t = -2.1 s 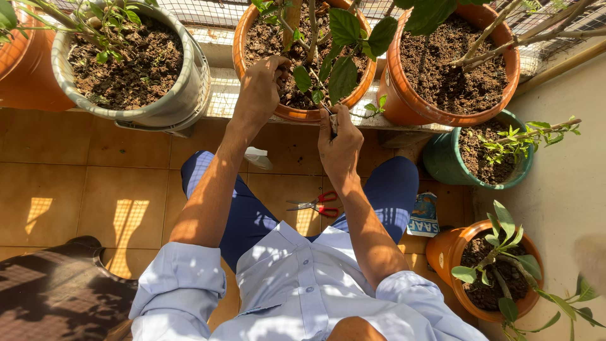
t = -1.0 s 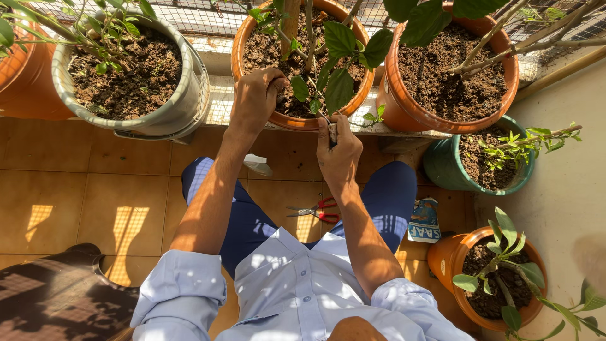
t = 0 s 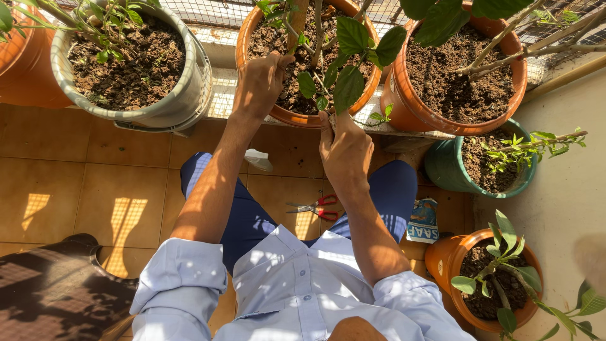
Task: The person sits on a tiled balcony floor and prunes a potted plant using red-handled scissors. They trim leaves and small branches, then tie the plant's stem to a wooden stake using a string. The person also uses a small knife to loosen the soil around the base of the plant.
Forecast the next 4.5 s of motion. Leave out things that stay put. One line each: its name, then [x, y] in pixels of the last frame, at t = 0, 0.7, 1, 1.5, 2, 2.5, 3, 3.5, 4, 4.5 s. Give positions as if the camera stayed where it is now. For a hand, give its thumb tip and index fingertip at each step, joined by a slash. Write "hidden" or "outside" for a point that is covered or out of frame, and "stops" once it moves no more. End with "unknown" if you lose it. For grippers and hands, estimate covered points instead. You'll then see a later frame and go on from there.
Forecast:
terracotta pot with staked hibiscus plant: [309, 60] [309, 60] [309, 60] [309, 60] [309, 60] [309, 60] [309, 60] [328, 37] [338, 35] [331, 48]
small blue-handled knife: [331, 121] [341, 128] [346, 131] [346, 131] [346, 131] [346, 131] [346, 131] [346, 131] [346, 131] [355, 129]
translucent spray bottle with white trigger: [258, 159] [258, 159] [258, 159] [260, 162] [361, 179] [417, 160] [428, 179] [444, 187] stops
left hand: [287, 59]/[288, 61] [295, 67]/[285, 61] [288, 60]/[278, 64] [275, 59]/[273, 54] [278, 57]/[277, 52] [271, 36]/[258, 38] [274, 37]/[280, 27] [263, 21]/outside [264, 23]/[270, 26] [262, 28]/[274, 34]
right hand: [323, 119]/[336, 110] [302, 119]/[331, 103] [268, 177]/[275, 160] [269, 161]/[268, 161] [367, 178]/[375, 170] [430, 163]/[443, 159] [440, 178]/[458, 180] [443, 82]/[417, 91] [439, 13]/outside [421, 39]/[402, 34]

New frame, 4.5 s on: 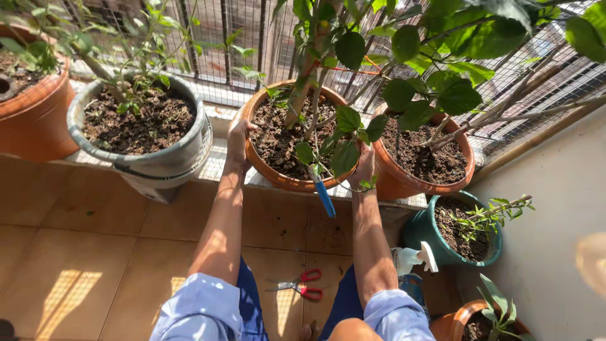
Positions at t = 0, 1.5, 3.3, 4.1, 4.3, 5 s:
terracotta pot with staked hibiscus plant: [301, 135] outside outside [127, 323] [131, 325] [135, 325]
small blue-handled knife: [321, 191] outside [200, 297] [192, 266] [215, 269] [222, 302]
left hand: [247, 123]/[256, 128] outside outside outside outside [186, 331]/[164, 322]
right hand: [363, 135]/[350, 130] [136, 304]/[131, 312] [228, 250]/[230, 239] [182, 275]/[192, 272] [198, 266]/[212, 269] [181, 311]/[199, 306]

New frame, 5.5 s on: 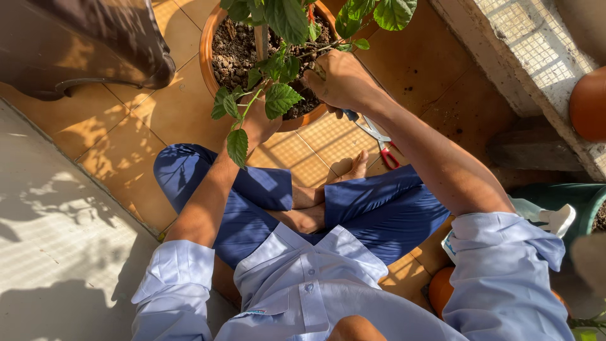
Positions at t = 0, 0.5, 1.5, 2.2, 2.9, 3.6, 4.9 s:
terracotta pot with staked hibiscus plant: [270, 62] [273, 59] [276, 66] [275, 65] [279, 58] [280, 55] [288, 58]
small blue-handled knife: [345, 110] [348, 72] [338, 75] hidden hidden hidden [348, 106]
left hand: [280, 109]/[283, 84] [293, 117]/[289, 85] [301, 115]/[293, 93] [300, 112]/[291, 94] [301, 106]/[291, 92] [301, 114]/[287, 91] [273, 95]/[283, 75]
right hand: [307, 77]/[326, 90] [338, 79]/[353, 78] [328, 81]/[341, 89] [333, 64]/[345, 60] [321, 77]/[329, 84] [328, 55]/[333, 52] [341, 103]/[351, 109]

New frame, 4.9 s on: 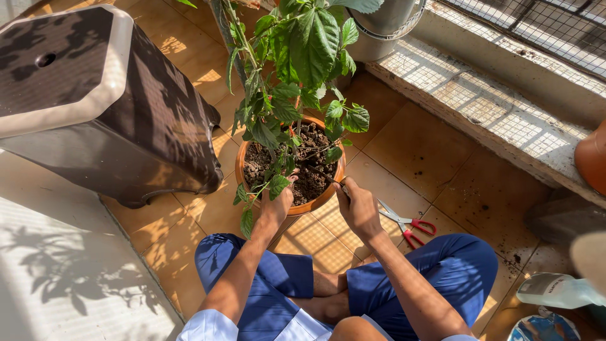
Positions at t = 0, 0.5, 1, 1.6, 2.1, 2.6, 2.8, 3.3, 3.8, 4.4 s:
small blue-handled knife: [343, 189] [332, 199] [331, 201] [334, 205] [341, 199] [346, 206] [351, 205] [364, 199] [371, 205] [361, 205]
left hand: [287, 186]/[294, 171] [288, 188]/[298, 170] [306, 191]/[310, 176] [292, 187]/[305, 176] [284, 189]/[288, 177] [284, 225]/[286, 202] [286, 224]/[286, 203] [330, 209]/[323, 192] [279, 182]/[276, 173] [280, 138]/[275, 125]
right hand: [335, 187]/[345, 190] [329, 199]/[334, 199] [327, 200]/[331, 201] [330, 202]/[331, 207] [338, 196]/[341, 203] [342, 201]/[346, 210] [346, 201]/[350, 211] [357, 196]/[362, 203] [360, 199]/[362, 205] [355, 202]/[357, 210]

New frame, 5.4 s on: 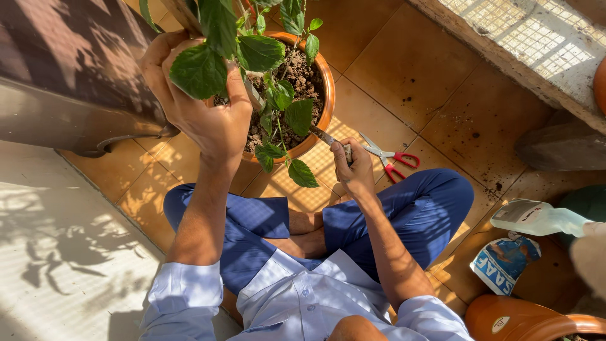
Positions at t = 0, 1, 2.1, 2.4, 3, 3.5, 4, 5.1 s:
terracotta pot with staked hibiscus plant: [270, 98] [303, 89] [308, 89] [313, 88] [313, 89] [310, 89] [304, 92] [281, 99]
small blue-handled knife: [340, 146] [331, 137] [386, 114] stops
red-handled scissors: [385, 156] [385, 156] [384, 147] [387, 150] [365, 174] [355, 169] [368, 149] [282, 92]
left hand: [232, 60]/[200, 45] [297, 87]/[307, 69] [258, 43]/[265, 6] [263, 51]/[267, 8] [258, 38]/[266, 5] [245, 43]/outside [240, 52]/[255, 3] [226, 52]/[243, 2]
right hand: [335, 143]/[334, 155] [335, 139]/[338, 131] [390, 150]/[403, 147] [390, 148]/[402, 148] [360, 171]/[375, 167] [355, 174]/[372, 173] [395, 190]/[375, 179] [287, 110]/[301, 138]

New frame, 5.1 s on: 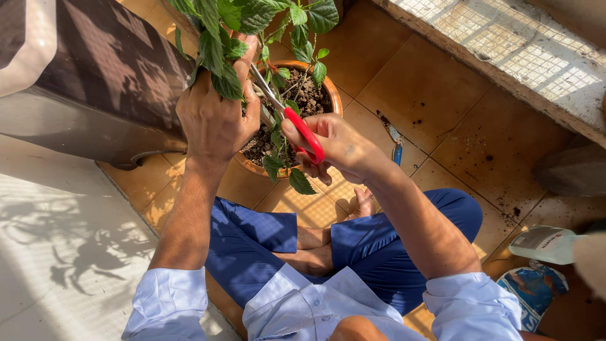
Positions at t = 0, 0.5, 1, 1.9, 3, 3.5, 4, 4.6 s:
terracotta pot with staked hibiscus plant: [286, 118] [279, 121] [276, 121] [271, 121] [279, 118] [238, 147] [236, 153] [236, 153]
red-handled scissors: [286, 112] [278, 103] [276, 98] [327, 133] [367, 158] [359, 180] stops
left hand: [240, 80]/[252, 42] [240, 83]/[250, 40] [239, 80]/[249, 40] [239, 88]/[251, 49] [245, 94]/[241, 91] [209, 72]/[178, 46] outside outside
right hand: [289, 127]/[303, 152] [280, 113]/[289, 144] [284, 106]/[288, 142] [334, 160]/[336, 161] [372, 172]/[380, 167] [351, 132]/[354, 126] outside [418, 170]/[425, 165]

